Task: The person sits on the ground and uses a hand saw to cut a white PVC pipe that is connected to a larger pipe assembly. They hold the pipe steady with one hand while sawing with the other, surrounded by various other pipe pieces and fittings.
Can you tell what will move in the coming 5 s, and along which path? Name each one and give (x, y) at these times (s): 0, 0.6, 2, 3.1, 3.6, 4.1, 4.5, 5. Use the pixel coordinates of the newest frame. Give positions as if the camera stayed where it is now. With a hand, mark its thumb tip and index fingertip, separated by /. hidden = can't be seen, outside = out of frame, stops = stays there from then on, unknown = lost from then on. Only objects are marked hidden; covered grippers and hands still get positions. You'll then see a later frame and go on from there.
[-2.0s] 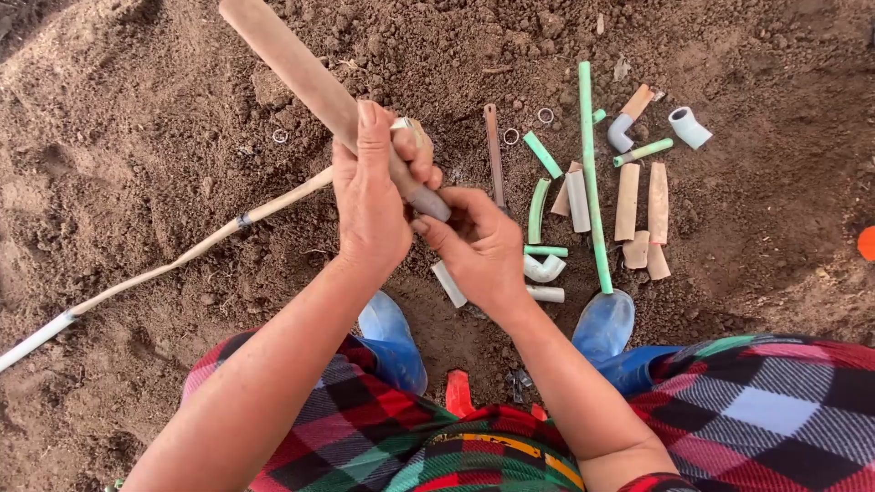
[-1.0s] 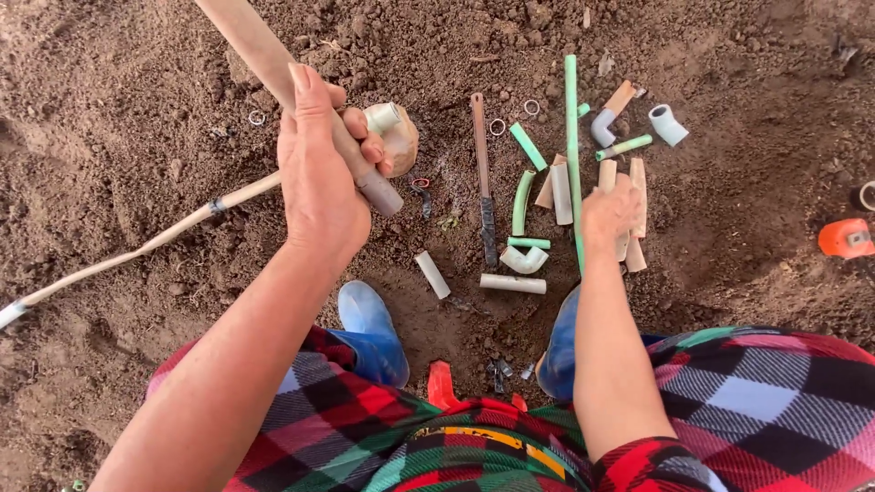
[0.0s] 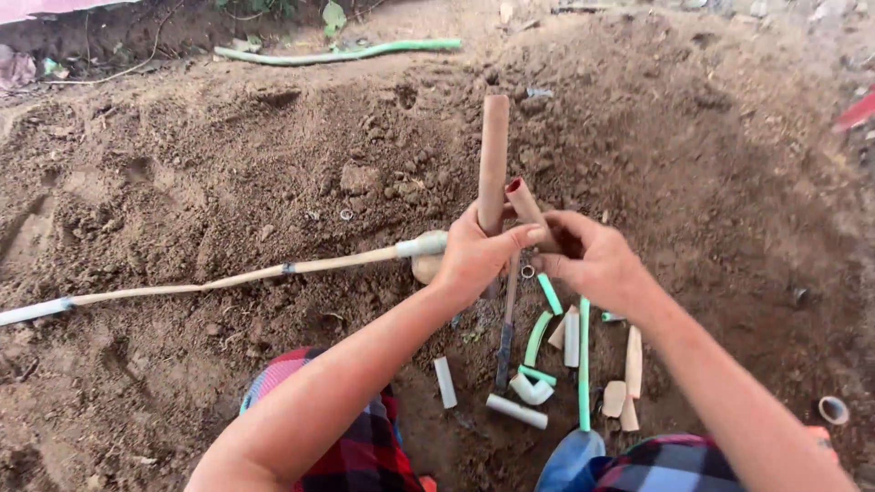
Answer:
long tan pipe piece: (492, 184) (491, 180) (516, 190) (401, 163) (401, 171) (416, 173) stops
short tan pipe piece: (530, 213) (508, 246) (568, 283) (503, 319) (481, 320) (482, 307) stops
left hand: (543, 228)/(521, 212) (536, 236)/(515, 223) (556, 254)/(546, 232) (417, 145)/(441, 158) (407, 154)/(443, 158) (425, 162)/(459, 163) stops
right hand: (533, 265)/(538, 224) (512, 265)/(509, 253) (521, 279)/(520, 289) (503, 302)/(513, 285) (478, 316)/(500, 282) (481, 308)/(505, 272) stops

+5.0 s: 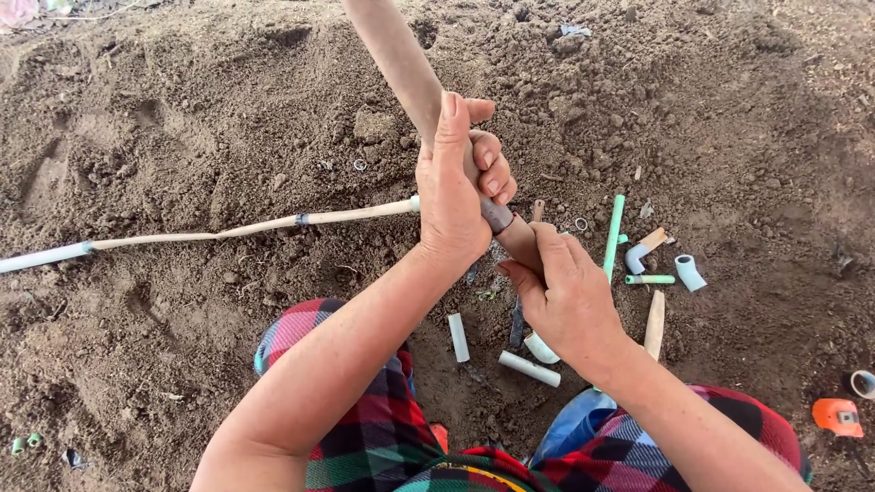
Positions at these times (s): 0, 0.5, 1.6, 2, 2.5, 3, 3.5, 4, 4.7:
long tan pipe piece: (427, 108) (419, 110) (459, 102) (433, 104) (433, 125) (454, 151) (434, 154) (422, 129) (472, 144)
short tan pipe piece: (525, 247) (526, 248) (536, 229) (544, 213) (576, 182) (601, 189) (596, 181) (586, 176) (543, 177)
left hand: (441, 101)/(487, 105) (434, 102)/(481, 109) (509, 152)/(540, 159) (449, 109)/(481, 106) (529, 164)/(509, 145) (523, 162)/(524, 153) (465, 124)/(491, 142) (492, 127)/(502, 130) (468, 115)/(472, 118)
right hand: (497, 266)/(525, 225) (502, 265)/(532, 224) (512, 252)/(533, 220) (551, 268)/(545, 235) (623, 178)/(612, 185) (649, 179)/(649, 181) (640, 171)/(639, 175) (622, 179)/(620, 181) (616, 264)/(626, 263)

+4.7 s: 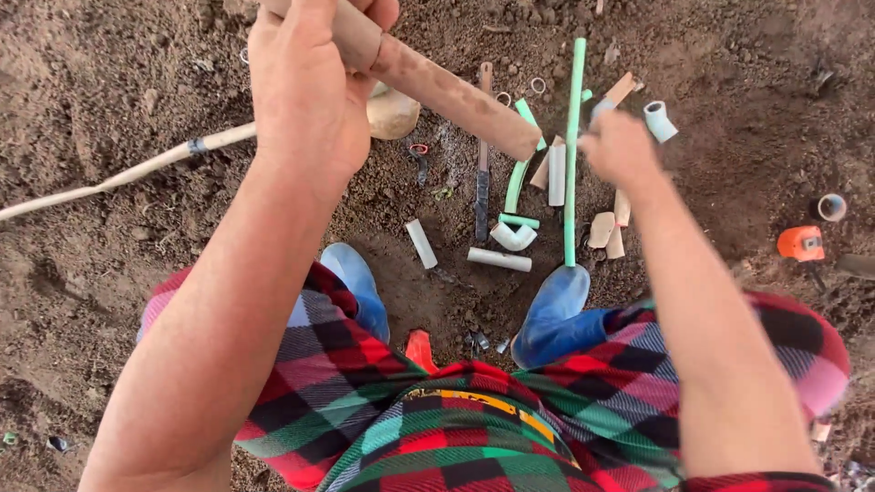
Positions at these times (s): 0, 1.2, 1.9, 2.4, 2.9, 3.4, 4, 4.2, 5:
long tan pipe piece: (347, 30) (457, 60) (506, 62) (521, 60) stops
short tan pipe piece: (458, 100) (566, 55) (584, 100) (586, 116) stops
saw blade with black taped handle: (483, 157) (483, 157) (483, 157) (483, 162) (424, 104) (407, 113) (407, 97) (408, 102) (393, 63)
left hand: outside (388, 112)/(373, 82) (378, 111)/(375, 97) (401, 98)/(394, 83) (404, 95)/(396, 83) (403, 92)/(395, 84) (406, 95)/(395, 85) stops
right hand: (588, 143)/(599, 139) (511, 62)/(512, 78) (552, 80)/(545, 100) (473, 226)/(492, 215) (436, 158)/(450, 146) (432, 169)/(435, 154) (424, 143)/(428, 134) (428, 152)/(432, 143) (407, 109)/(413, 100)

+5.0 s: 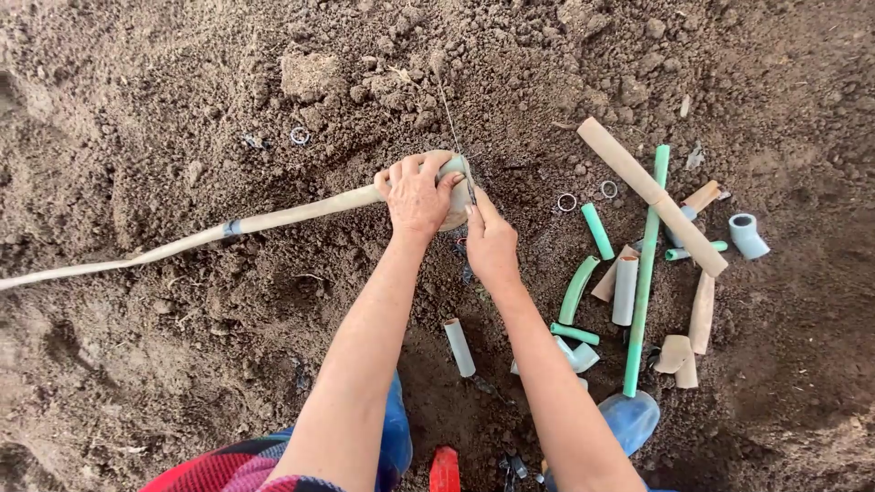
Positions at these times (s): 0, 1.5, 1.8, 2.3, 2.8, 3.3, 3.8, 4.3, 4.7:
saw blade with black taped handle: (461, 157) (463, 163) (475, 218) (473, 211) (458, 168) (476, 223) (468, 193) (465, 178) (470, 192)
right hand: (471, 208)/(476, 188) (473, 213)/(477, 190) (495, 285)/(494, 261) (491, 276)/(491, 252) (471, 220)/(472, 194) (489, 279)/(492, 253) (479, 244)/(483, 218) (473, 231)/(477, 208) (479, 242)/(483, 217)

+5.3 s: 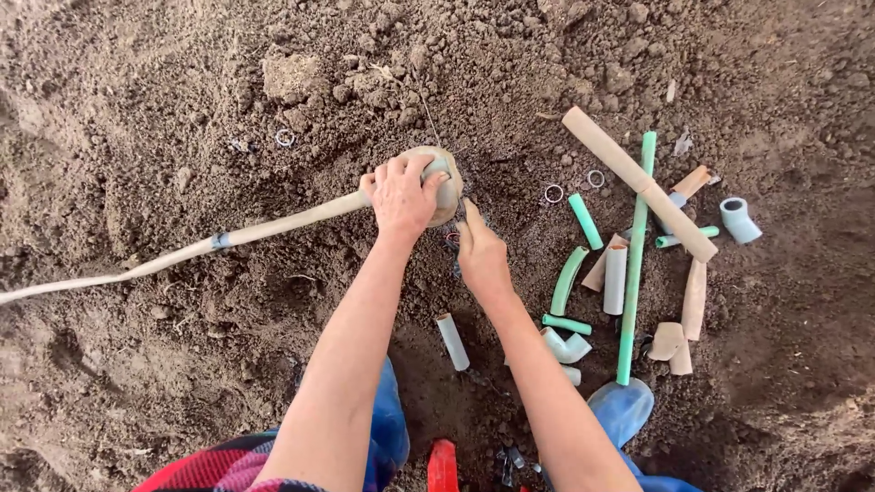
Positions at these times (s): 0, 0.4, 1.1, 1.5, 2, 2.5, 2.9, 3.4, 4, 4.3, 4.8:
saw blade with black taped handle: (448, 172) (463, 216) (450, 165) (471, 227) (458, 193) (472, 232) (447, 164) (465, 220) (472, 230) (445, 154) (457, 195)
right hand: (464, 225)/(467, 199) (478, 264)/(480, 236) (469, 212)/(465, 191) (490, 283)/(487, 256) (473, 239)/(474, 217) (488, 281)/(489, 253) (462, 212)/(463, 189) (480, 272)/(482, 247) (489, 278)/(490, 251) (461, 202)/(463, 183) (473, 243)/(476, 219)

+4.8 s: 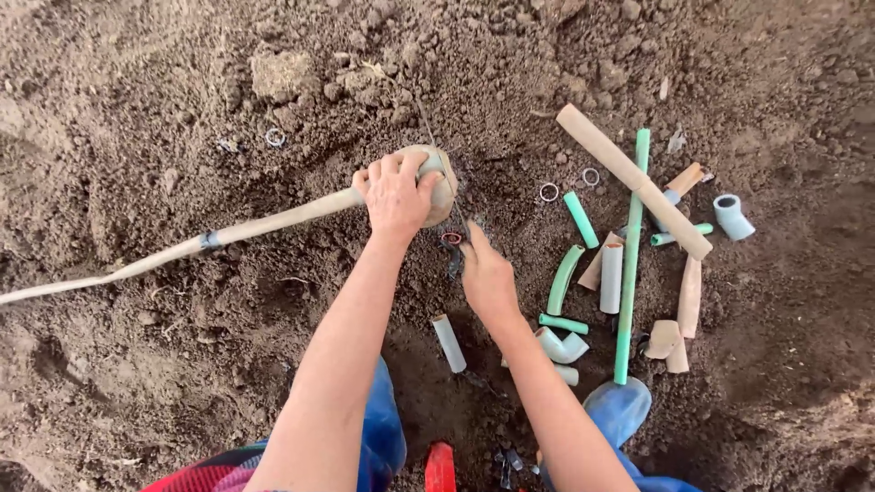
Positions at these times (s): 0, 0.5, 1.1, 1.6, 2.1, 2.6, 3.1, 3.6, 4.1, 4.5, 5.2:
saw blade with black taped handle: (451, 198) (464, 220) (444, 174) (439, 161) (460, 218) (461, 225) (440, 167) (466, 236) (446, 183) (464, 223) (441, 166)
left hand: (437, 171)/(424, 159) (437, 171)/(425, 160) (438, 174)/(422, 161) (435, 173)/(422, 159) (437, 173)/(422, 159) (438, 177)/(422, 159) (437, 176)/(421, 161) (438, 175)/(423, 160) (439, 180)/(424, 163) (430, 186)/(422, 162) (433, 191)/(421, 164)
right hand: (469, 246)/(470, 222) (478, 270)/(481, 245) (464, 221)/(464, 200) (453, 205)/(455, 185) (480, 265)/(480, 244) (481, 276)/(480, 250) (455, 218)/(456, 196) (481, 283)/(484, 259) (461, 228)/(464, 206) (483, 276)/(485, 252) (461, 214)/(462, 188)

